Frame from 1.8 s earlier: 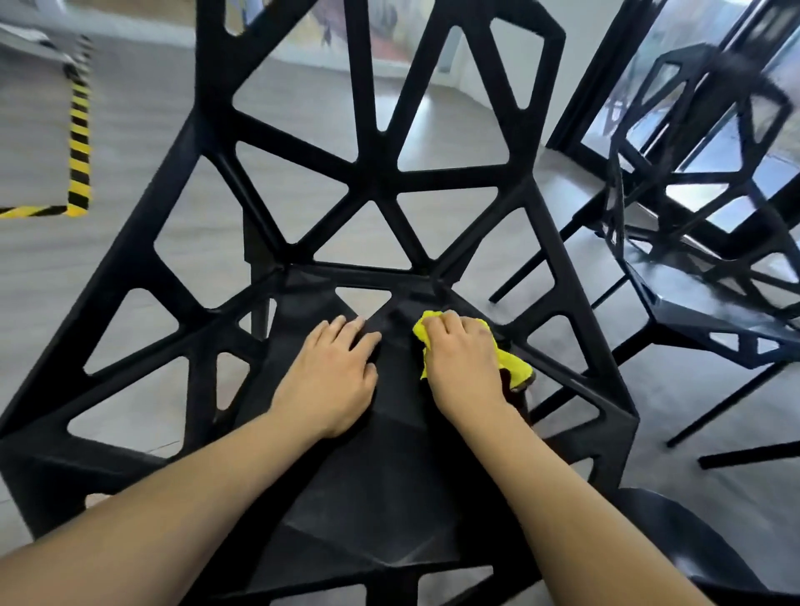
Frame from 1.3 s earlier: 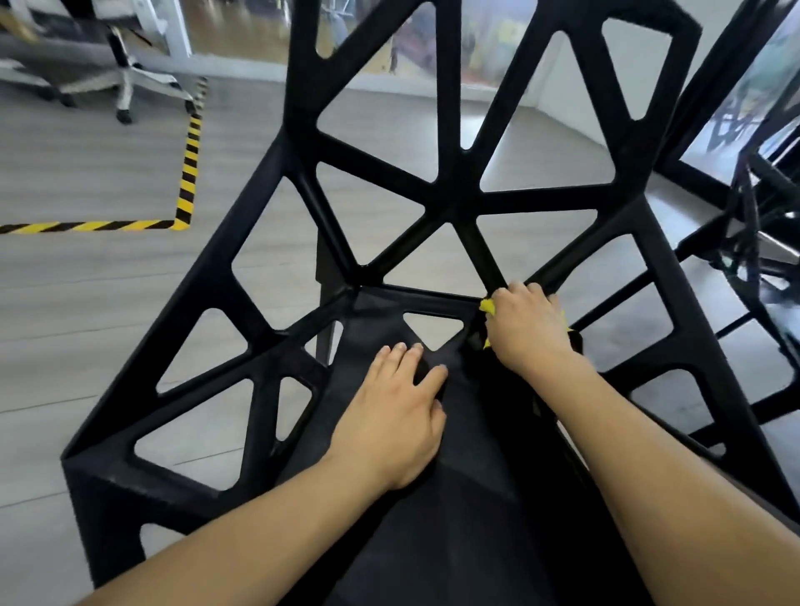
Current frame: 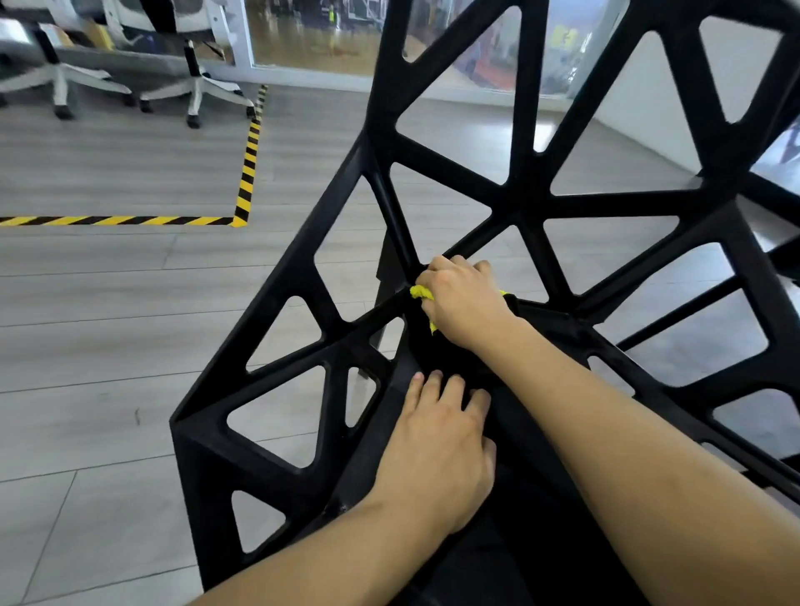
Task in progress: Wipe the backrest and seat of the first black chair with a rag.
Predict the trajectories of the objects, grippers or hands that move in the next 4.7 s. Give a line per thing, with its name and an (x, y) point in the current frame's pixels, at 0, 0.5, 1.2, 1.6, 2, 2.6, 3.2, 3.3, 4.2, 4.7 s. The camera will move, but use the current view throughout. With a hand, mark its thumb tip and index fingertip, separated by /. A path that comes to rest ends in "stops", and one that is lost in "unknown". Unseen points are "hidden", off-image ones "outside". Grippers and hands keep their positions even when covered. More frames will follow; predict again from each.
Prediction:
yellow rag: (438, 300) (586, 323) (727, 537) outside (758, 460) (576, 333) (619, 556) (631, 593) outside outside
left hand: (481, 434)/(474, 401) (473, 430)/(468, 410) (476, 425)/(464, 407) (483, 427)/(462, 413) (476, 431)/(460, 415) (485, 428)/(474, 408) (476, 430)/(465, 410) (474, 425)/(466, 406) (481, 424)/(471, 398) (639, 462)/(632, 415)
right hand: (428, 293)/(423, 285) (544, 313)/(538, 306) (696, 558)/(677, 493) outside (669, 421)/(686, 413) (549, 341)/(558, 311) (579, 572)/(554, 506) outside/(585, 539) outside outside

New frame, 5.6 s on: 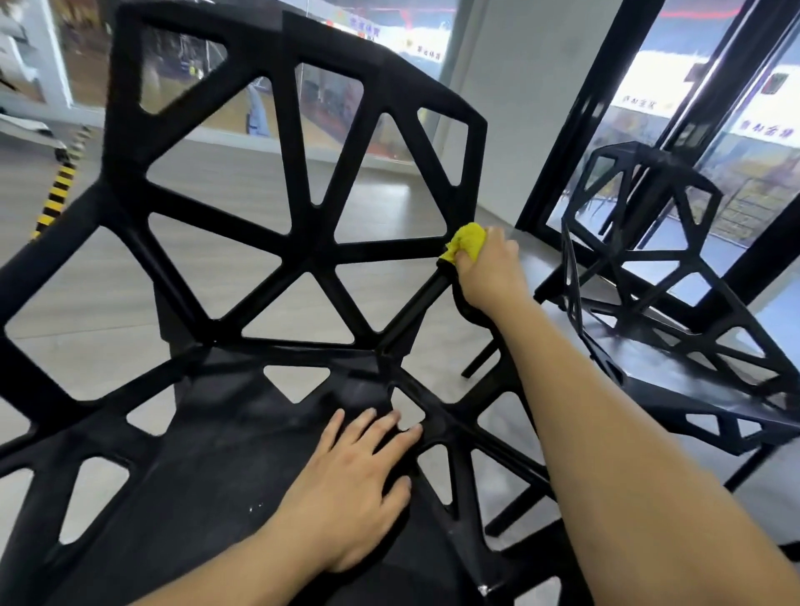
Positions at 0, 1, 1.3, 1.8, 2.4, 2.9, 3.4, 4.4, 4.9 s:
yellow rag: (468, 245) (470, 245) (436, 300) (458, 259) (431, 388) (485, 329) (387, 441) (252, 372) (292, 419)
left hand: (410, 471)/(421, 413) (380, 448)/(371, 415) (378, 448)/(369, 413) (376, 449)/(368, 414) (369, 450)/(368, 420) (368, 446)/(369, 415) (324, 454)/(327, 419) (153, 570)/(174, 556) (90, 582)/(138, 548)
right hand: (461, 252)/(482, 243) (484, 279)/(475, 234) (426, 342)/(423, 321) (451, 289)/(450, 277) (430, 411)/(426, 394) (494, 364)/(493, 326) (357, 474)/(348, 423) (231, 395)/(227, 363) (271, 444)/(274, 407)

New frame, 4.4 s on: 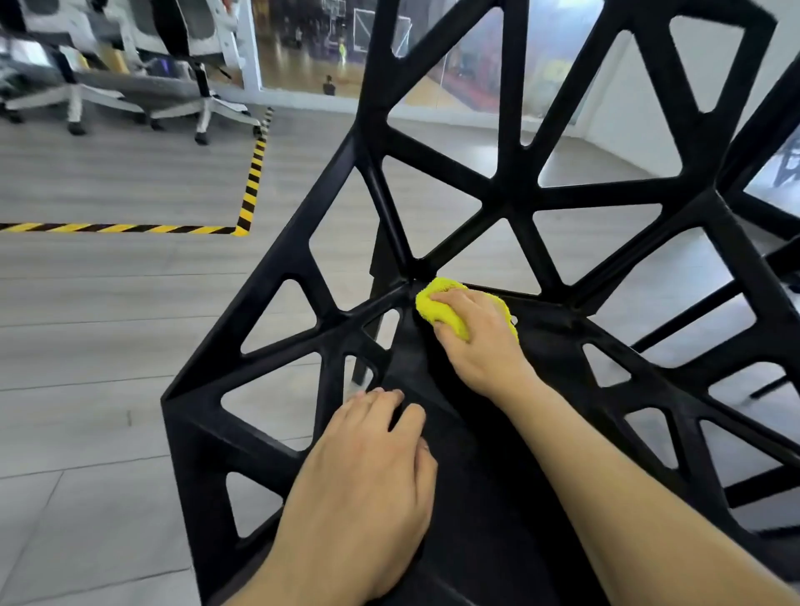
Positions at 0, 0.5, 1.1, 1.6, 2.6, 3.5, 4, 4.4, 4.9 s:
yellow rag: (455, 307) (498, 353) (619, 479) (520, 483) outside outside (700, 401) (568, 315) (420, 352)
left hand: (418, 442)/(420, 440) (391, 434)/(406, 423) (275, 380)/(286, 366) (282, 374)/(273, 378) (479, 486)/(475, 457) (613, 484)/(595, 429) (617, 488)/(603, 425) (590, 472)/(583, 433) (430, 490)/(438, 446)
right hand: (438, 325)/(433, 297) (480, 371)/(477, 340) (580, 494)/(596, 451) (492, 509)/(513, 451) outside/(648, 562) outside (635, 394)/(664, 383) (536, 307)/(549, 301) (404, 382)/(389, 350)

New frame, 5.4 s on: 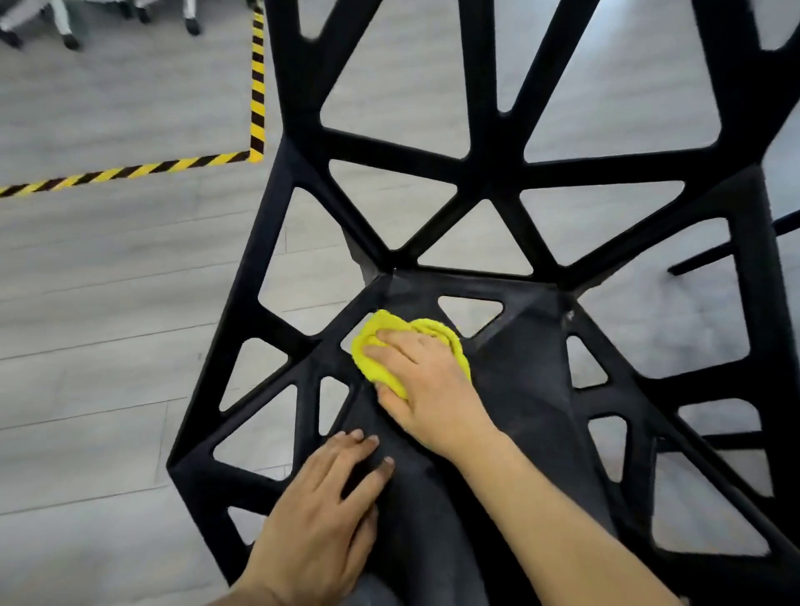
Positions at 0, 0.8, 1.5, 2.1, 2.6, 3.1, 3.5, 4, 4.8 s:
yellow rag: (400, 350) (447, 357) (388, 502) outside outside hidden hidden hidden hidden
left hand: (367, 502)/(386, 462) (356, 509)/(381, 465) (257, 531)/(307, 461) (228, 550)/(269, 472) outside/(230, 562) unknown
right hand: (379, 387)/(369, 353) (419, 369)/(431, 335) (342, 524)/(369, 474) outside outside unknown

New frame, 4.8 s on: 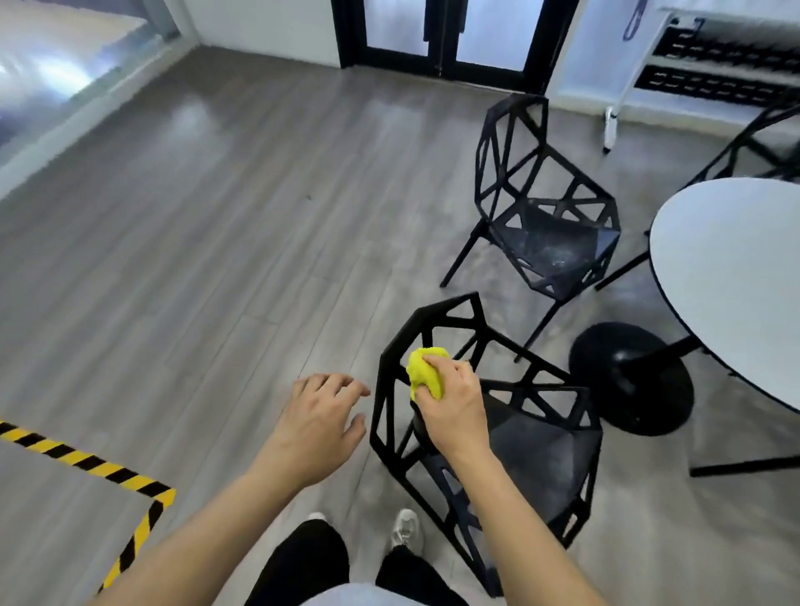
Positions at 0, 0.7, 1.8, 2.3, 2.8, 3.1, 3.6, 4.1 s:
yellow rag: (428, 372) (407, 391) (402, 509) outside outside outside outside (661, 563)
black lattice chair: (482, 432) (482, 432) (484, 459) (511, 503) (556, 524) (582, 532) (590, 538) (558, 500)
left hand: (359, 416)/(363, 399) (370, 333)/(409, 341) (404, 384)/(428, 368) (392, 518)/(408, 490) outside/(501, 586) outside outside (546, 514)/(547, 484)
right hand: (419, 384)/(423, 359) (394, 391)/(418, 378) (356, 535)/(390, 491) outside outside outside outside (636, 582)/(669, 543)

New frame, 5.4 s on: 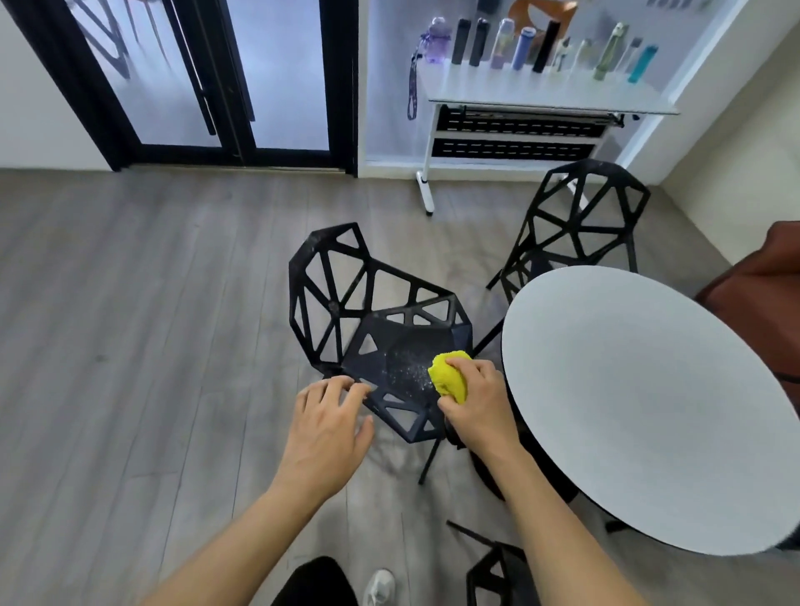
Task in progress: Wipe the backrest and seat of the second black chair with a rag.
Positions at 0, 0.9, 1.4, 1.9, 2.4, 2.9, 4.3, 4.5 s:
yellow rag: (450, 375) (417, 297) (424, 296) (429, 296) (442, 313) (439, 352) (424, 222) (417, 217)
dusty black lattice chair: (375, 337) (375, 337) (364, 328) (368, 324) (370, 306) (376, 306) (367, 281) (367, 281)
left hand: (365, 420)/(367, 394) (365, 380)/(353, 366) (364, 395)/(353, 380) (338, 372)/(338, 366) (308, 330)/(311, 324) (303, 299)/(310, 293) (355, 209)/(352, 215) (353, 209)/(353, 215)
right hand: (444, 400)/(447, 363) (417, 308)/(416, 293) (421, 299)/(419, 289) (425, 296)/(428, 291) (436, 310)/(446, 306) (435, 346)/(445, 345) (420, 226)/(432, 213) (415, 221)/(425, 211)

